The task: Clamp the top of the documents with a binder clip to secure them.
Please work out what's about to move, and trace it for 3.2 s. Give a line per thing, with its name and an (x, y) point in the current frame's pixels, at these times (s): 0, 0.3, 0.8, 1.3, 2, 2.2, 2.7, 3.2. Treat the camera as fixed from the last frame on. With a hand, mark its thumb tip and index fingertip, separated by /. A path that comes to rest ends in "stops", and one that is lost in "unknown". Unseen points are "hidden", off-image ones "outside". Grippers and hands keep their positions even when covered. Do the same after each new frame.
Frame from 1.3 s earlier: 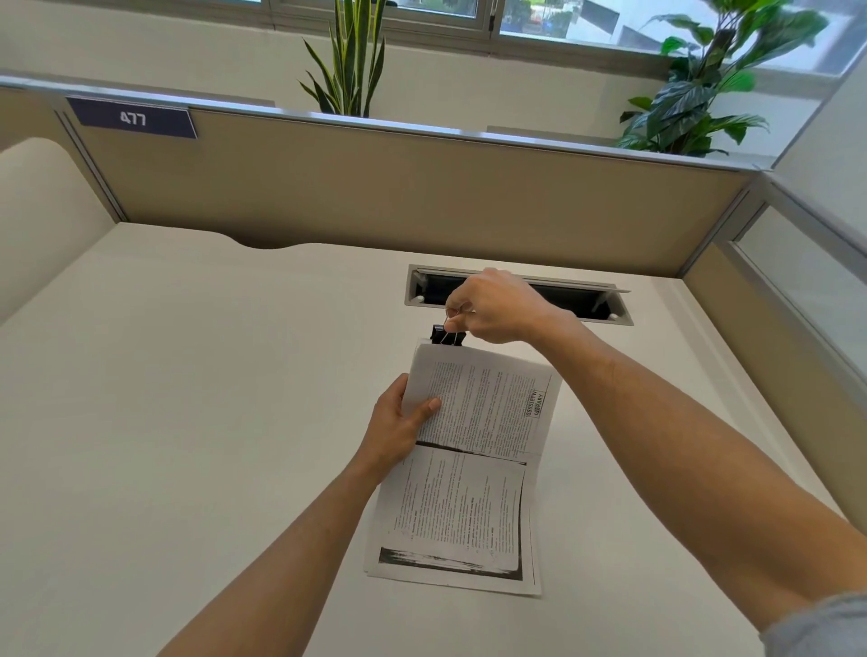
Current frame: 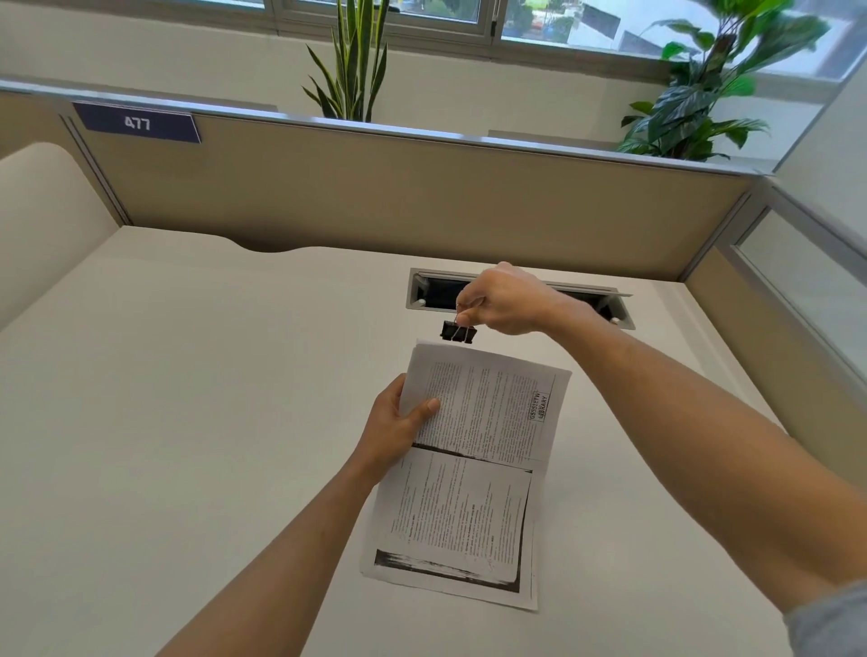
black binder clip: (458, 332) (461, 331) (473, 343) (456, 349) (427, 351) (391, 339) (327, 323) (323, 253)
stack of printed documents: (469, 462) (466, 461) (466, 460) (467, 458) (459, 465) (437, 450) (378, 421) (351, 325)
left hand: (437, 396)/(433, 379) (433, 394)/(429, 379) (432, 393)/(428, 378) (433, 392)/(432, 374) (428, 396)/(425, 380) (402, 389)/(396, 375) (342, 367)/(333, 360) (317, 326)/(300, 296)
right hand: (454, 317)/(462, 321) (455, 316)/(459, 318) (466, 328)/(472, 330) (450, 334)/(456, 335) (422, 344)/(428, 326) (438, 321)/(458, 281) (422, 411)/(424, 396) (389, 323)/(398, 313)

